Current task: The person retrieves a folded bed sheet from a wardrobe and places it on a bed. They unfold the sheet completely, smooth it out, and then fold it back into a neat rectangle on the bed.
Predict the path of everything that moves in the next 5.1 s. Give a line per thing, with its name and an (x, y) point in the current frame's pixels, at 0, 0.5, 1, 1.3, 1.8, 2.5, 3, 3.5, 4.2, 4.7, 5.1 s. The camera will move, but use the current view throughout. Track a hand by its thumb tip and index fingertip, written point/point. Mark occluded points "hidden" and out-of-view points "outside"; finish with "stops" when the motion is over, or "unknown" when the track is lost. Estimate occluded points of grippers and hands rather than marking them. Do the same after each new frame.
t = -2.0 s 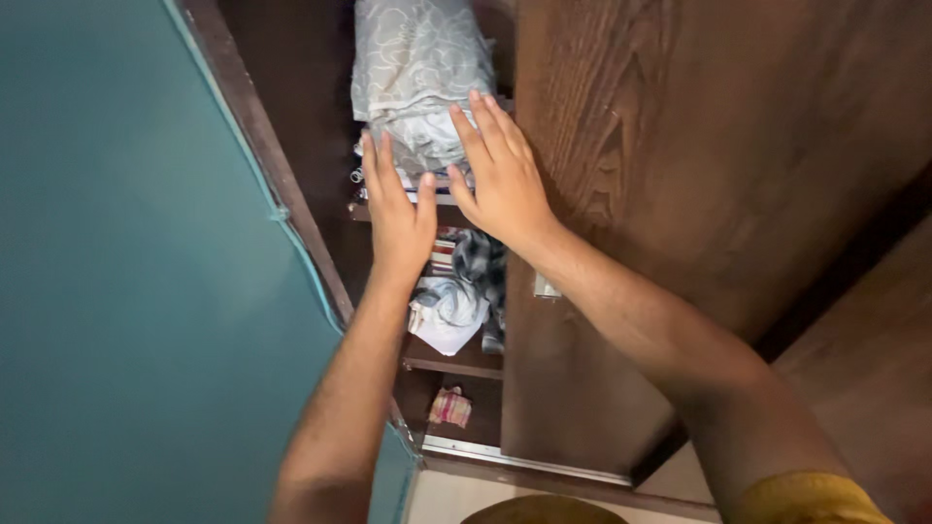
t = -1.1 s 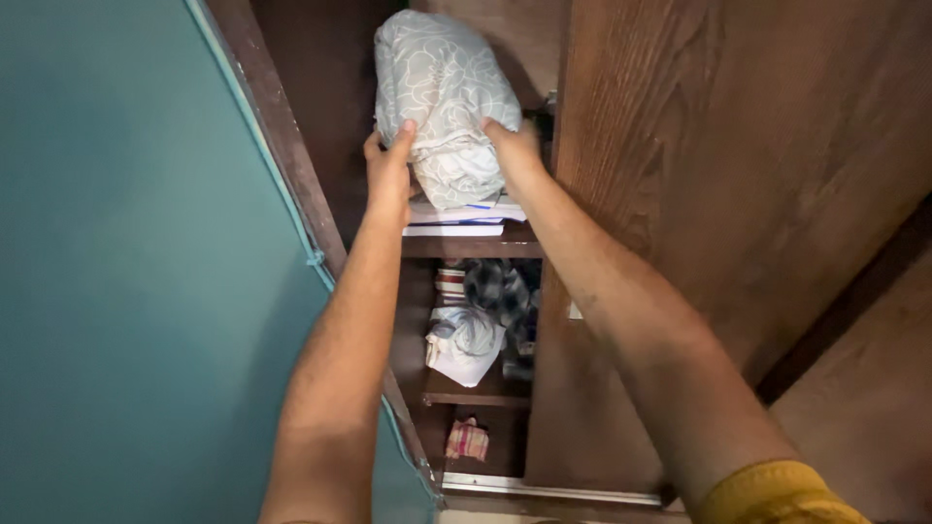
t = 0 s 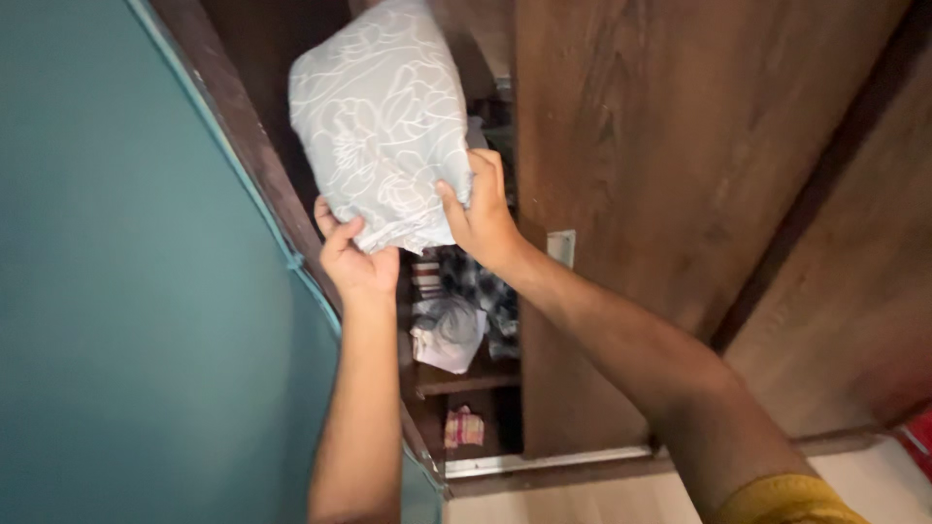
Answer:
grey floral bed sheet: (383, 128) (408, 180) (495, 283) (619, 370) outside outside outside outside outside hidden hidden
left hand: (356, 225)/(330, 186) (372, 266)/(379, 206) (443, 340)/(466, 278) (535, 395)/(562, 322) outside/(813, 523) outside outside outside outside outside unknown
right hand: (442, 186)/(460, 152) (485, 260)/(521, 200) (574, 351)/(598, 262) (711, 451)/(710, 356) outside unknown

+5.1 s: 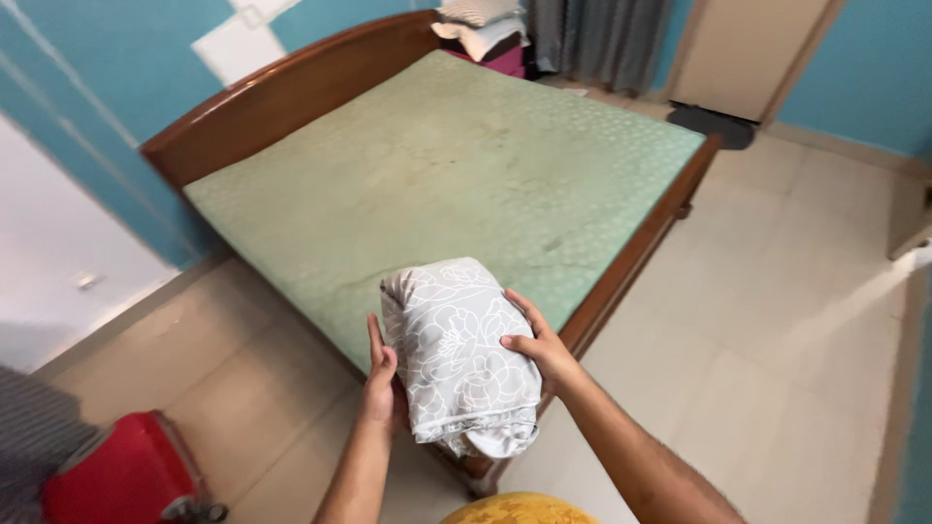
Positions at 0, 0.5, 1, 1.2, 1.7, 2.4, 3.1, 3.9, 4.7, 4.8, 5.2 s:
grey floral bed sheet: (460, 355) (575, 301) (634, 256) (635, 236) (628, 210) (653, 192) (663, 192) (593, 161) (536, 181) stops
left hand: (388, 347)/(375, 322) (544, 308)/(509, 254) (598, 254)/(575, 208) (600, 234)/(581, 191) (595, 204)/(581, 171) (625, 185)/(605, 157) (635, 188)/(620, 183) (563, 154)/(558, 153) (531, 169)/(526, 168) (530, 168)/(526, 166) (523, 185)/(520, 185)
right hand: (502, 338)/(505, 291) (622, 303)/(621, 256) (673, 257)/(684, 215) (674, 238)/(683, 199) (663, 211)/(677, 180) (688, 189)/(697, 161) (706, 171)/(701, 147) (630, 128)/(625, 118) (581, 168)/(560, 130) (575, 166)/(554, 133) (565, 136)/(556, 133)

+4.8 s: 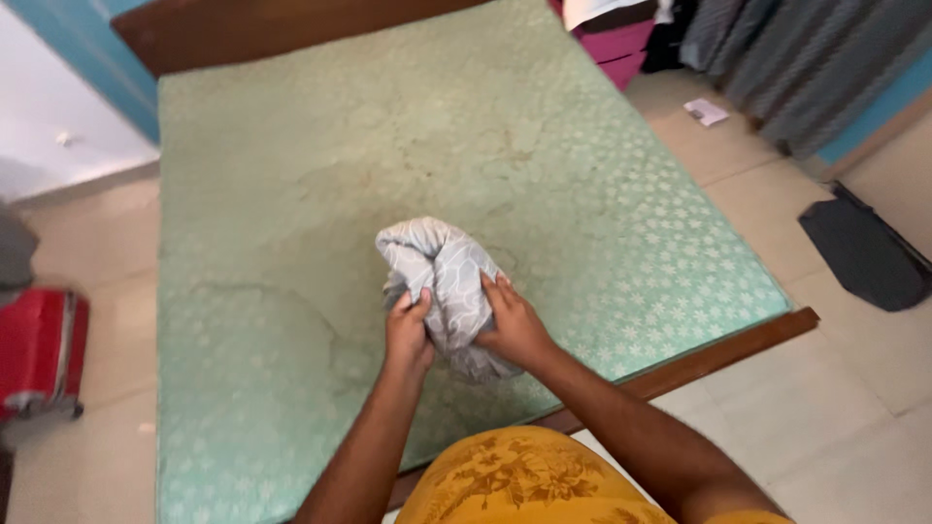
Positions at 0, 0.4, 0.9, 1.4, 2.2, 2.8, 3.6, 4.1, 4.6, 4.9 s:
grey floral bed sheet: (446, 294) (453, 300) (451, 294) (449, 340) (454, 352) (462, 368) (466, 361) (464, 358) (470, 355) (477, 350)
left hand: (427, 291)/(433, 281) (413, 301)/(417, 295) (352, 328)/(350, 321) (325, 334)/(323, 324) (311, 351)/(295, 341) (363, 452)/(346, 448) (385, 476)/(377, 478) (393, 428)/(386, 427) (428, 379)/(410, 371) (420, 358)/(430, 347)
right hand: (478, 336)/(486, 271) (505, 280)/(501, 265) (536, 248)/(533, 232) (554, 262)/(551, 252) (551, 281)/(546, 268) (554, 374)/(556, 360) (560, 394)/(568, 390) (548, 395)/(562, 387) (457, 426)/(450, 368) (491, 402)/(492, 357)

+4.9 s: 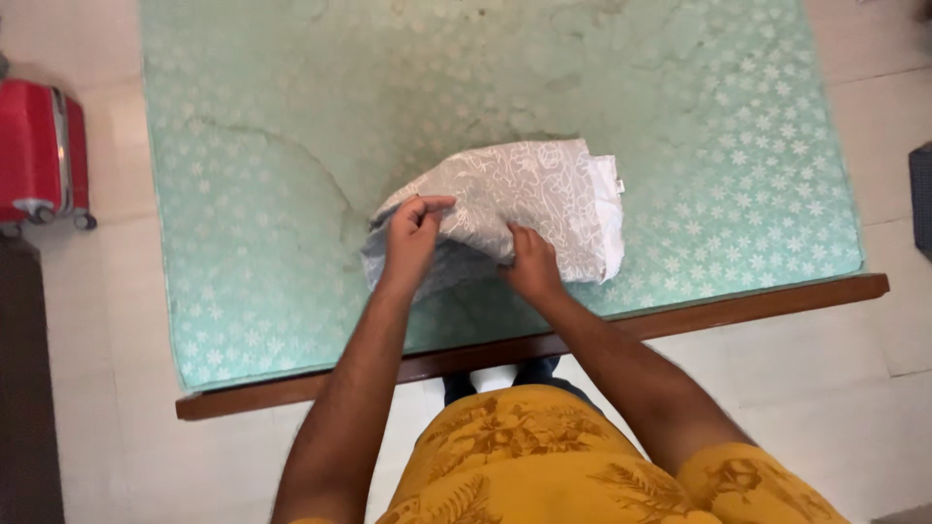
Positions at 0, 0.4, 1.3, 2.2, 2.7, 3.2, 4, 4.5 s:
grey floral bed sheet: (498, 214) (507, 223) (467, 233) (470, 233) (453, 121) outside (486, 135) (486, 135)
left hand: (439, 212)/(451, 202) (436, 210)/(437, 181) (354, 137)/(365, 125) (154, 171)/(137, 160) outside outside (307, 210)/(301, 196) (280, 191)/(311, 176)
right hand: (501, 268)/(512, 224) (557, 235)/(553, 211) (587, 243)/(584, 227) (806, 141)/(792, 104) outside unknown

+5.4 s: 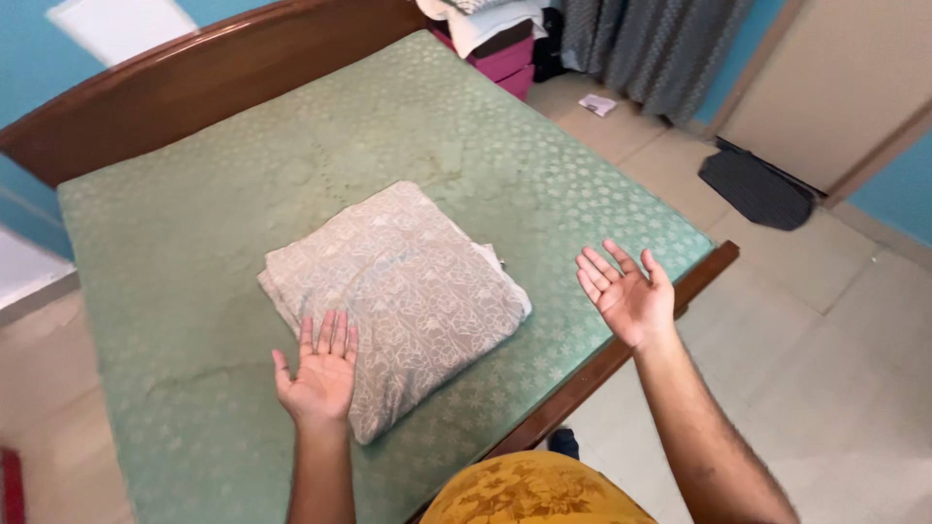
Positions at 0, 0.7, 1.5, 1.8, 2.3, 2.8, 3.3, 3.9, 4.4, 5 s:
left hand: (271, 349)/(310, 314) (323, 326)/(362, 294) (341, 440)/(373, 386) (309, 483)/(343, 415) outside/(282, 484) outside outside outside outside outside
right hand: (646, 249)/(604, 241) (737, 270)/(689, 256) (717, 272)/(675, 264) (691, 271)/(650, 265) (637, 272)/(598, 270) (561, 320)/(523, 317) (499, 396)/(458, 388) (332, 472)/(294, 471) (206, 478)/(180, 484) (112, 451)/(89, 466)

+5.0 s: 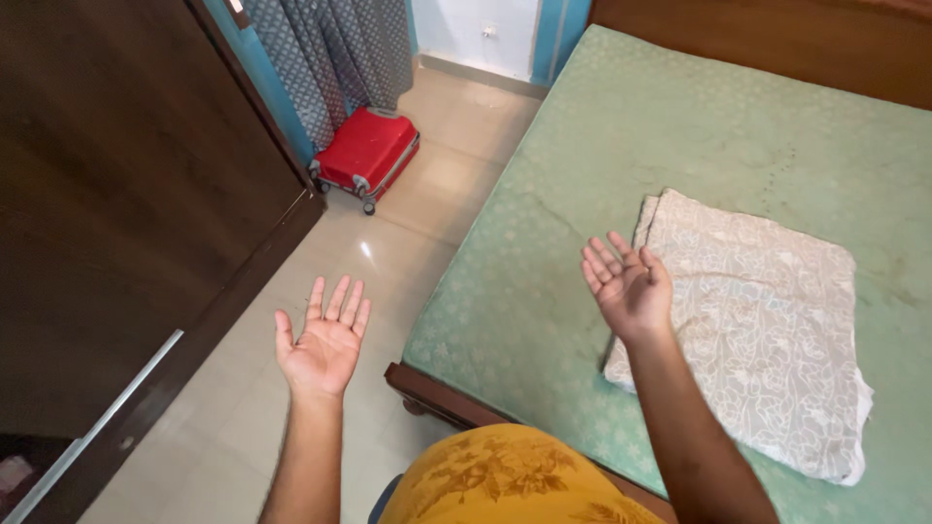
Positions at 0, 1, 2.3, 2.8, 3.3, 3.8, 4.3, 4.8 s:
left hand: (274, 310)/(323, 275) (90, 308)/(156, 275) (89, 201)/(141, 180) (137, 102)/(182, 92) (193, 47)/(235, 47) (265, 15)/(305, 23) outside/(362, 8) outside
right hand: (644, 249)/(610, 237) (462, 228)/(437, 218) (379, 107)/(363, 110) (427, 81)/(412, 81) (453, 84)/(444, 80) (480, 84)/(478, 78) (524, 98)/(523, 89) (605, 101)/(603, 90)

